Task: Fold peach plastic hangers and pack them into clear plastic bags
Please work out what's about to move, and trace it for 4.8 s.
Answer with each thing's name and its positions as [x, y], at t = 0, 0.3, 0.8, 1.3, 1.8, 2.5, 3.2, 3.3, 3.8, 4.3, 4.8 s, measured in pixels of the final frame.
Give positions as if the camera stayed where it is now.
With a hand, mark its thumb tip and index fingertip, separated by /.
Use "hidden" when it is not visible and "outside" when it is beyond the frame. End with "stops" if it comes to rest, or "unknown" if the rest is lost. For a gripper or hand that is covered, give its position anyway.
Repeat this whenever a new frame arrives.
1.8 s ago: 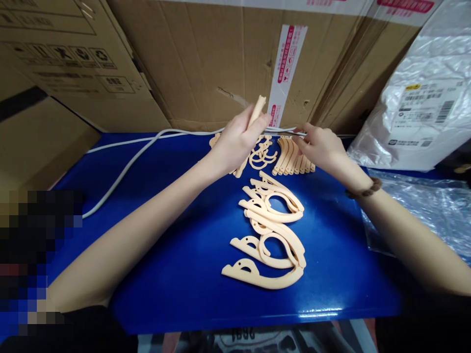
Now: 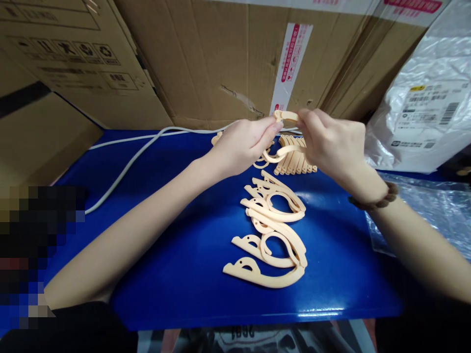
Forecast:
peach folding hanger: [291, 120] [303, 141] [311, 131] [300, 112] [281, 125] [281, 139] [283, 133] [284, 132] [284, 132] [300, 123] [297, 135]
left hand: [280, 123]/[274, 143] [280, 133]/[274, 132] [260, 145]/[259, 143] [283, 133]/[285, 143] [275, 133]/[277, 138] [265, 140]/[262, 131] [276, 132]/[273, 148] [280, 134]/[275, 151] [281, 135]/[277, 153] [232, 130]/[233, 142] [232, 142]/[228, 139]
right hand: [296, 124]/[293, 120] [296, 126]/[297, 144] [299, 117]/[295, 130] [313, 109]/[328, 104] [304, 124]/[295, 120] [302, 145]/[291, 146] [289, 134]/[294, 133] [290, 134]/[290, 133] [298, 140]/[286, 134] [300, 124]/[299, 129] [298, 139]/[293, 132]

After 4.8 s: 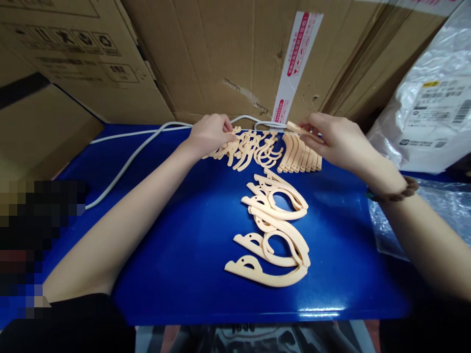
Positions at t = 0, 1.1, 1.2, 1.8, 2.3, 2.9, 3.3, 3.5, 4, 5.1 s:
peach folding hanger: [302, 132] [288, 153] [288, 154] [286, 152] [288, 149] [288, 151] [287, 151] [287, 151] [287, 151] hidden
peach folding hanger: [278, 206] [278, 206] [278, 206] [278, 206] [278, 206] [278, 206] [278, 206] [279, 205] [279, 205] [311, 159]
left hand: [235, 139]/[231, 135] [283, 152]/[274, 160] [284, 155]/[273, 165] [284, 160]/[280, 168] [289, 168]/[282, 172] [288, 169]/[281, 172] [262, 202]/[263, 181] [260, 198]/[260, 183] [260, 198]/[259, 183] [287, 119]/[283, 135]
right hand: [304, 136]/[299, 129] [284, 153]/[288, 159] [284, 154]/[289, 161] [285, 147]/[285, 142] [297, 143]/[294, 138] [298, 147]/[294, 143] [299, 145]/[294, 140] [303, 141]/[298, 137] [304, 147]/[302, 138] [290, 128]/[295, 126]

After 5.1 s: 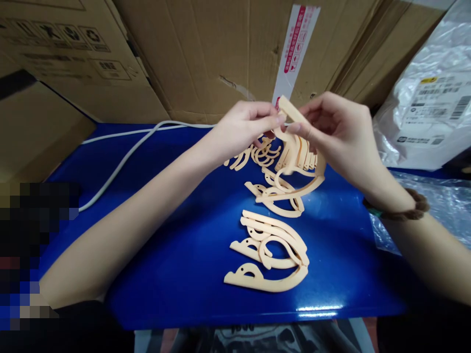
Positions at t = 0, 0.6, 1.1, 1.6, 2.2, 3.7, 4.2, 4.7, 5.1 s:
peach folding hanger: [309, 157] [352, 171] [346, 165] [280, 76] [283, 127] hidden [270, 148] [284, 135] [307, 102]
left hand: [284, 116]/[281, 132] [289, 118]/[281, 121] [241, 119]/[234, 110] [281, 127]/[289, 103] [264, 154]/[281, 149] unknown
right hand: [287, 126]/[293, 123] [310, 114]/[303, 134] [362, 78]/[347, 80] [337, 95]/[343, 86] [301, 134]/[300, 137] [291, 148]/[288, 140] [270, 163]/[274, 157] [273, 157]/[275, 148] [307, 114]/[309, 117]

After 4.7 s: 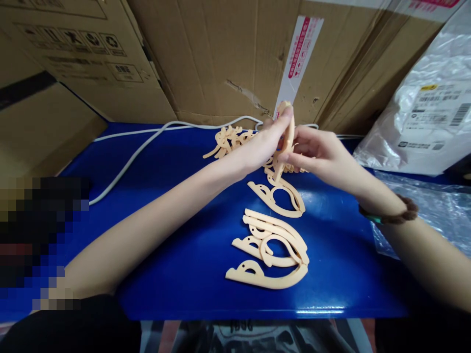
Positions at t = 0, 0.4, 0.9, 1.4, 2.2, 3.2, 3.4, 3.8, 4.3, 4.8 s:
peach folding hanger: [287, 137] [309, 107] [330, 143] [346, 109] [320, 112] [289, 133] [287, 134] [327, 129] stops
right hand: [276, 158]/[277, 150] [309, 118]/[310, 121] [306, 119]/[307, 137] [344, 102]/[359, 94] [327, 107]/[350, 90] [297, 138]/[294, 140] [290, 138]/[289, 152] [319, 118]/[312, 128] [321, 127]/[324, 130] [328, 134]/[328, 130]

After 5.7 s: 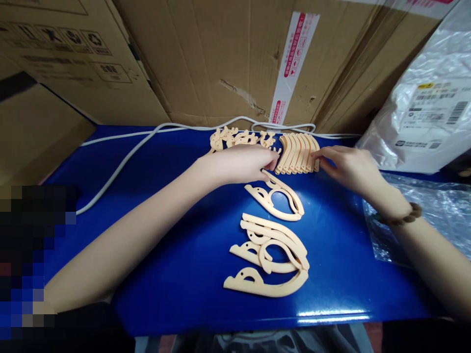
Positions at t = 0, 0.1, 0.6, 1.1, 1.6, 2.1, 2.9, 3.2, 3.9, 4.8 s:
peach folding hanger: [278, 199] [278, 199] [286, 203] [288, 185] [292, 185] [313, 197] [327, 191] [326, 190] [313, 196] [336, 178]
peach hanger end piece: hidden hidden hidden hidden hidden hidden [255, 155] [254, 167] [273, 167] [267, 174]
left hand: [263, 175]/[266, 174] [263, 178]/[267, 174] [269, 181]/[266, 178] [279, 147]/[280, 140] [273, 143]/[271, 155] [271, 146]/[267, 152] [271, 122]/[265, 138] [278, 131]/[269, 148] [271, 175]/[268, 175] [316, 149]/[310, 182]
right hand: [321, 159]/[314, 159] [319, 158]/[311, 158] [271, 168]/[274, 166] [282, 150]/[282, 154] [280, 150]/[282, 148] [290, 156]/[285, 152] [290, 140]/[294, 147] [290, 138]/[294, 144] [281, 150]/[284, 152] [315, 93]/[314, 94]

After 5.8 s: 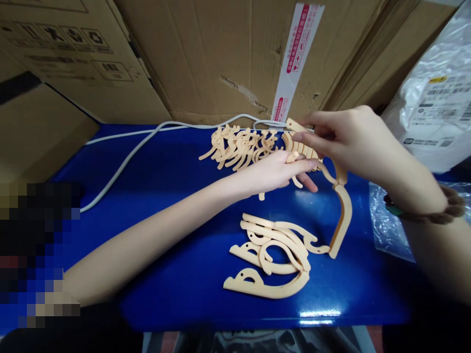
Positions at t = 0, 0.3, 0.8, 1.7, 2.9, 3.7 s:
peach folding hanger: [338, 186] [337, 176] [324, 185] [312, 190] [327, 182] [343, 175]
peach hanger end piece: [281, 167] [278, 166] [247, 125] hidden [277, 164] hidden
left hand: [321, 164]/[317, 181] [316, 163]/[306, 184] [282, 110]/[279, 122] unknown
right hand: [295, 135]/[302, 140] [301, 120]/[307, 129] [288, 129]/[284, 129] [281, 153]/[278, 142] [294, 143]/[293, 139] [308, 108]/[300, 95]

